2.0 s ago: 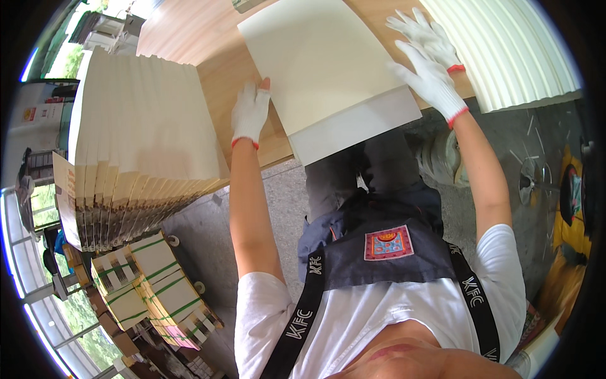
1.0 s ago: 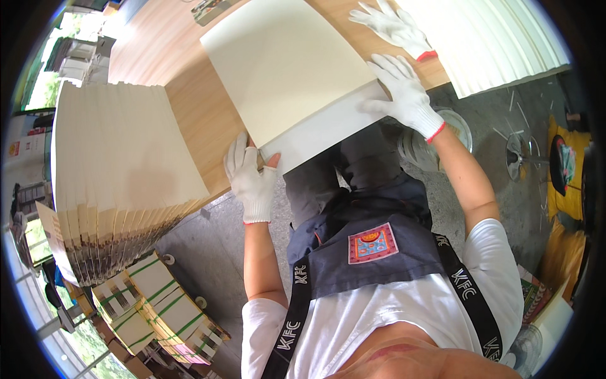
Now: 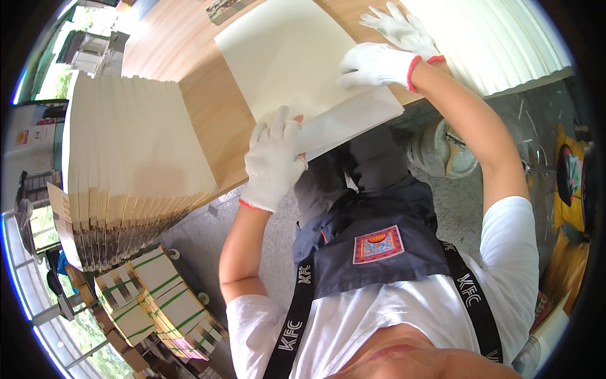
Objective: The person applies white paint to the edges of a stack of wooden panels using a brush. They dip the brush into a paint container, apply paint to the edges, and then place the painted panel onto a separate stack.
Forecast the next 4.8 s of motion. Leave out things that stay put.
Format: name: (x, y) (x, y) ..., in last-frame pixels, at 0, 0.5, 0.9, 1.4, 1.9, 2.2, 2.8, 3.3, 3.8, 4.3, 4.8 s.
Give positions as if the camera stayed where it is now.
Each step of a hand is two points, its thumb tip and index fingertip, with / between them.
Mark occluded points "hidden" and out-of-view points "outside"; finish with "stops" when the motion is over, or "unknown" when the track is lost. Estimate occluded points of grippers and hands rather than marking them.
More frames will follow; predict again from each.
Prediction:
cream paper block: (289, 62) (287, 48) (287, 47) (293, 44) (294, 48) (283, 52) (295, 57) (296, 60) (295, 49) stops
spare white glove with red cuff: (405, 32) (405, 32) (405, 32) (405, 32) (401, 32) (383, 64) (262, 157) (321, 119) (368, 92) (411, 38) (411, 38)
printed paper spine wrap: (341, 114) (318, 105) (318, 105) (319, 105) (319, 104) (317, 108) (330, 100) (312, 104) (313, 111) (336, 92) (317, 100)
left hand: (303, 151)/(298, 123) (285, 118)/(275, 119) (284, 122)/(271, 123) (282, 120)/(288, 84) (293, 110)/(329, 97) (291, 112)/(339, 92) (304, 102)/(338, 81) (325, 94)/(341, 87) (287, 117)/(319, 94) (328, 108)/(336, 94) (269, 130)/(274, 127)
right hand: (343, 82)/(354, 80) (343, 94)/(359, 82) (344, 90)/(353, 79) (341, 89)/(351, 78) (376, 41)/(372, 31) (392, 62)/(380, 50) (273, 145)/(268, 137) (331, 121)/(318, 116) (373, 93)/(374, 84) (374, 86)/(358, 72) (377, 53)/(375, 24)

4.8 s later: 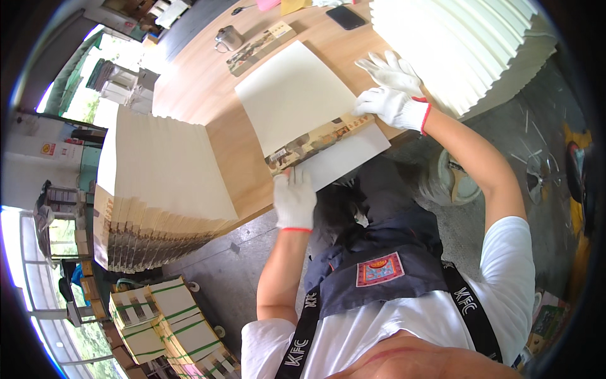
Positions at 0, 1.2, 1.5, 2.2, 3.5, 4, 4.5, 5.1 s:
cream paper block: (298, 99) (85, 164) (112, 163) (101, 175) (101, 175) (101, 175) hidden hidden
cream paper block: hidden hidden hidden hidden hidden hidden (307, 68) (303, 113)
printed paper spine wrap: (319, 141) (106, 201) (120, 180) (101, 217) hidden hidden hidden hidden
left hand: (281, 168)/(286, 166) (81, 250)/(79, 235) (103, 241)/(108, 239) (84, 245)/(64, 245) unknown
right hand: (367, 95)/(364, 68) (114, 103)/(109, 96) (132, 112)/(138, 106) (131, 131)/(133, 126) (407, 143)/(399, 148) (414, 156)/(402, 159) (383, 47)/(366, 58) (347, 97)/(365, 98)

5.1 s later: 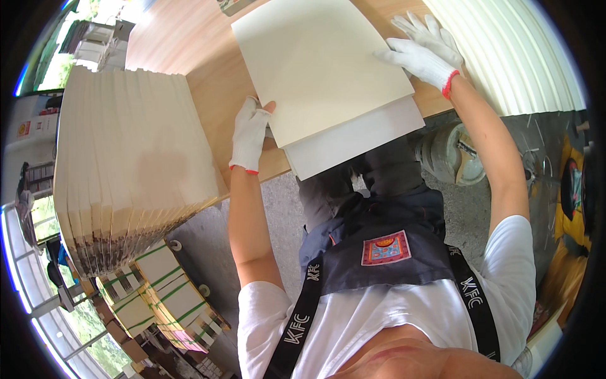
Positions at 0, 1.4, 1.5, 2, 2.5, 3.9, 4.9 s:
printed paper spine wrap: (355, 137) (351, 138) (350, 136) (351, 139) (350, 137) (362, 131) (339, 109)
left hand: (272, 106)/(267, 107) (303, 156)/(276, 134) (302, 155)/(276, 135) (305, 156)/(281, 136) (303, 159)/(282, 147) (323, 159)/(315, 127) (299, 126)/(290, 112)
right hand: (376, 56)/(393, 61) (395, 116)/(406, 69) (395, 117)/(406, 69) (396, 115)/(405, 69) (394, 116)/(407, 69) (397, 108)/(397, 77) (372, 91)/(380, 82)

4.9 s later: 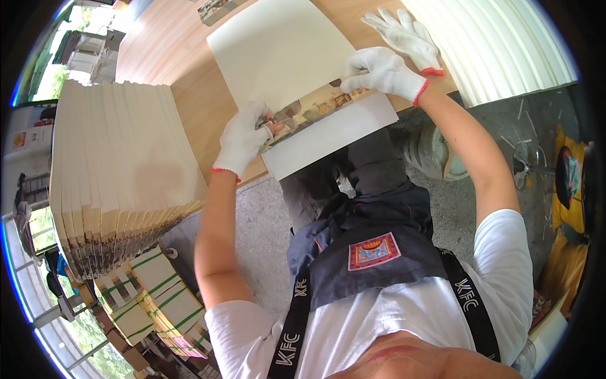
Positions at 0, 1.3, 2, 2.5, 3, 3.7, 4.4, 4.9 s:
cream paper block: (286, 64) (285, 67) (289, 60) (288, 54) (288, 61) (284, 55) (222, 52) (20, 193)
spare white glove with red cuff: (407, 40) (250, 171) (246, 165) (386, 55) (402, 44) stops
printed paper spine wrap: (312, 109) (323, 105) (324, 103) (310, 107) (312, 110) (309, 101) (254, 89) (49, 190)
left hand: (276, 129)/(267, 115) (334, 101)/(326, 86) (321, 109)/(324, 86) (280, 112)/(328, 88) (305, 150)/(304, 134) (267, 116)/(262, 111) (182, 118)/(175, 108) (45, 264)/(44, 249)
right hand: (345, 89)/(354, 80) (272, 156)/(264, 146) (261, 157)/(259, 149) (399, 55)/(395, 44) (369, 72)/(358, 52) (373, 60)/(360, 57) (309, 27)/(300, 26) (39, 99)/(38, 97)

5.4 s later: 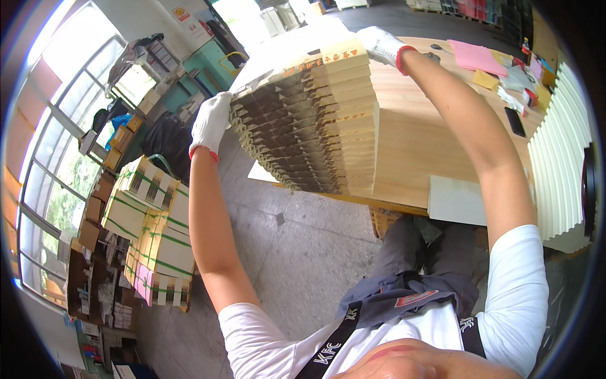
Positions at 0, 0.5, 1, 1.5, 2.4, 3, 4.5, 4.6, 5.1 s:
cream paper block: (294, 52) (328, 46) (328, 46) (328, 46) hidden hidden hidden hidden hidden
cream paper block: hidden hidden hidden hidden (555, 105) (474, 163) stops
printed paper spine wrap: (457, 201) (457, 201) (457, 201) (457, 201) (457, 201) (457, 201) (463, 213) stops
left hand: (226, 94)/(230, 95) (510, 117)/(496, 78) unknown
right hand: (345, 35)/(359, 48) (460, 146)/(451, 152) (512, 203)/(501, 205) (516, 217)/(506, 218) (543, 196)/(527, 190) (495, 174)/(499, 177) (488, 217)/(504, 196) stops

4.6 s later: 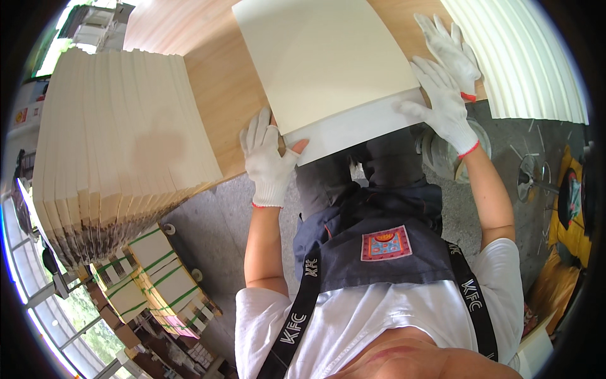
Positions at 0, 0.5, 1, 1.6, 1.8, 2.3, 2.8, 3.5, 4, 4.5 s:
cream paper block: (324, 57) (323, 55) (325, 55) (325, 48) (325, 46) (322, 44) (319, 42) (324, 40) (326, 43) (332, 51)
spare white glove with red cuff: (451, 53) (451, 53) (451, 53) (451, 53) (451, 53) (451, 53) (451, 53) (451, 53) (436, 48) (289, 143)
printed paper spine wrap: (353, 126) (354, 125) (355, 126) (359, 124) (367, 119) (370, 116) (349, 94) (349, 97) (355, 93) (356, 90)
left hand: (306, 142)/(278, 120) (303, 141)/(274, 117) (304, 141)/(275, 115) (315, 144)/(298, 111) (328, 150)/(321, 110) (310, 129)/(317, 113) (302, 104)/(289, 104) (303, 99)/(336, 77) (307, 97)/(371, 82) (382, 78)/(374, 64)
right hand: (402, 103)/(415, 62) (401, 102)/(412, 60) (402, 102)/(413, 59) (402, 101)/(413, 58) (401, 101)/(413, 58) (372, 89)/(408, 83) (377, 79)/(387, 73) (372, 76)/(384, 69) (442, 56)/(439, 39) (309, 133)/(301, 123)

